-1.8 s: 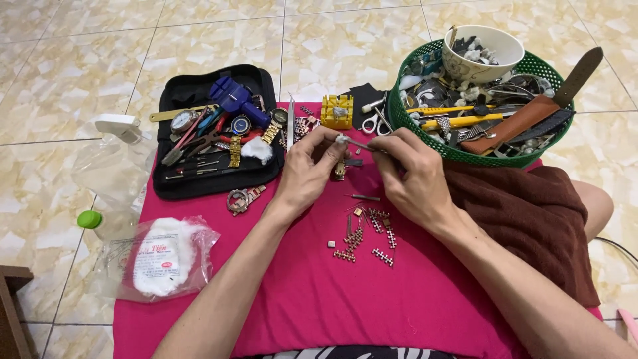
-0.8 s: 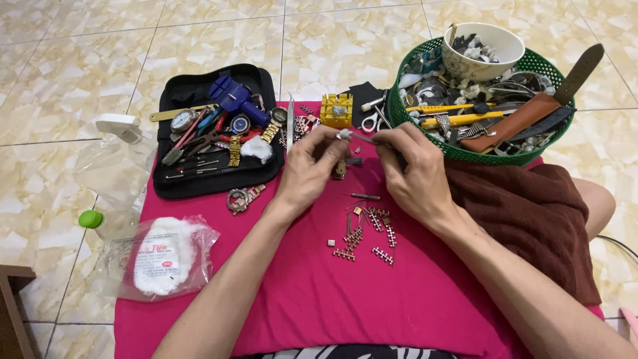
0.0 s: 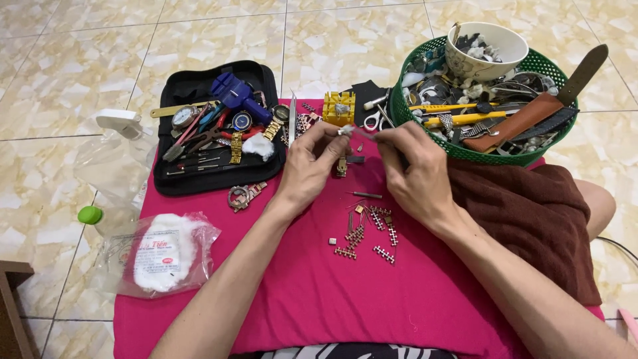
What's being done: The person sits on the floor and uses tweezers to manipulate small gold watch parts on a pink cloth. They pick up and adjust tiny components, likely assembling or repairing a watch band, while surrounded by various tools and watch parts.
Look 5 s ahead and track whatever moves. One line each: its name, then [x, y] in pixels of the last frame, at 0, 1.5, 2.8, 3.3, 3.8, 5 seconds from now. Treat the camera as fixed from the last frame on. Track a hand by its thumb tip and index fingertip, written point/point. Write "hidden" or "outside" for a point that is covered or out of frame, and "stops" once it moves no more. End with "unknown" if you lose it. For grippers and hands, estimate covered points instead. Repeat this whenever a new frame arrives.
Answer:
left hand: [348, 140]/[351, 140] [352, 142]/[355, 122] [349, 139]/[348, 129] [348, 141]/[348, 133] [343, 133]/[344, 128] [351, 142]/[352, 138]

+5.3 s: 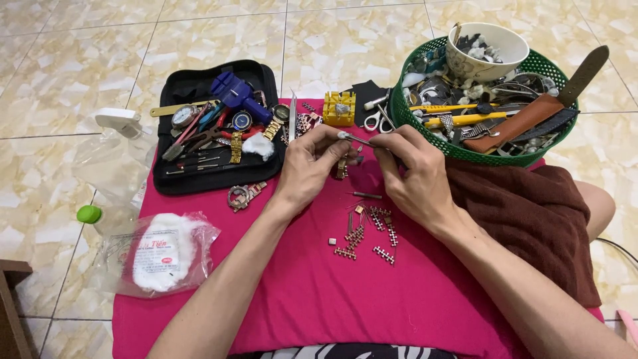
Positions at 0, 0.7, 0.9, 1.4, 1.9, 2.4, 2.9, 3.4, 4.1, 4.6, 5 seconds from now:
metal tweezers with cotton tip: [366, 144] [369, 141] [371, 140] [374, 141] [373, 141] [373, 138] [374, 136] [374, 137] [376, 137] [378, 142] [381, 141]
gold and silver watch band: [342, 164] [343, 163] [343, 162] [344, 163] [344, 163] [342, 165] [341, 164] [321, 167] [304, 175] [302, 177] [322, 189]
left hand: [353, 145]/[355, 141] [352, 145]/[353, 142] [352, 144]/[353, 141] [353, 144]/[354, 141] [350, 142]/[352, 145] [347, 143]/[351, 144] [342, 141]/[350, 134] [310, 120]/[325, 139] [316, 123]/[323, 120] [326, 135]/[334, 125] [338, 173]/[347, 172]
right hand: [379, 148]/[370, 144] [384, 146]/[374, 141] [386, 144]/[376, 140] [385, 147]/[377, 141] [386, 145]/[377, 140] [387, 143]/[377, 138] [388, 145]/[380, 140] [386, 145]/[378, 139] [390, 145]/[384, 141] [390, 152]/[385, 147] [393, 151]/[389, 143]

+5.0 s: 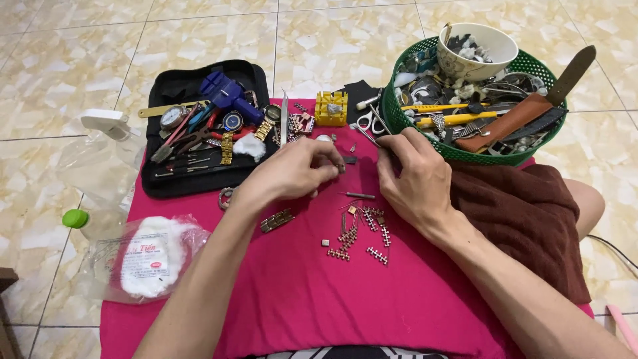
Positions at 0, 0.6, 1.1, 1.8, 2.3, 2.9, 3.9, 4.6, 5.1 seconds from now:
metal tweezers with cotton tip: [373, 141] [372, 141] [369, 145] [369, 151] [369, 151] [356, 171] stops
gold and silver watch band: [314, 189] hidden hidden [346, 171] [337, 166] [343, 165] [334, 167] stops
small dark gray scrap: [348, 160] hidden hidden [336, 146] stops
left hand: [330, 173]/[339, 172] [353, 173]/[357, 158] [341, 155]/[342, 154] [346, 162]/[331, 154] [323, 168]/[318, 170] [331, 162]/[326, 166] [337, 177]/[327, 172] stops
right hand: [384, 151]/[381, 143] [381, 151]/[379, 143] [379, 155]/[376, 148] [381, 163]/[378, 154] [379, 162]/[375, 153] [365, 174]/[372, 178] [366, 175]/[366, 181] [366, 179]/[363, 174] [363, 180]/[360, 173]

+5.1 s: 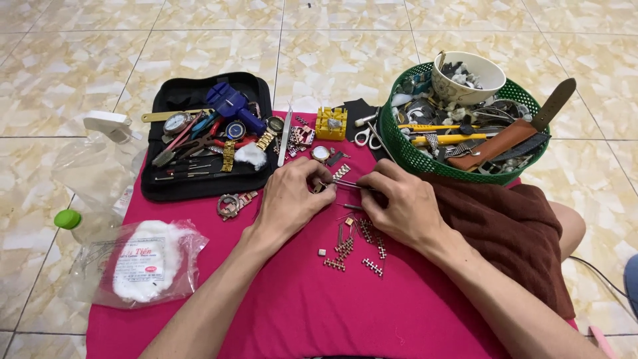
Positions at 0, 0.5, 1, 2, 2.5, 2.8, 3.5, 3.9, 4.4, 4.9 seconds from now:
metal tweezers with cotton tip: [352, 184] [352, 181] [347, 184] [362, 174] [351, 177] [348, 181] [352, 181] [363, 172] [358, 175] [354, 182]
gold and silver watch band: [336, 176] [333, 174] [334, 174] [333, 179] [326, 188] [332, 177] [332, 176] [330, 177] [327, 178] [332, 175]
left hand: [336, 188]/[329, 184] [332, 187]/[323, 187] [332, 188]/[328, 185] [333, 190]/[330, 184] [317, 180]/[325, 182] [315, 180]/[323, 181] [328, 187]/[322, 178] [331, 186]/[321, 179] [333, 186]/[321, 178] [338, 186]/[324, 179]
right hand: [362, 191]/[359, 184] [362, 187]/[364, 188] [360, 189]/[361, 193] [375, 180]/[370, 180] [366, 183]/[361, 184] [359, 184]/[358, 185] [362, 187]/[361, 187] [372, 177]/[375, 179] [368, 182]/[371, 185] [365, 187]/[367, 192]

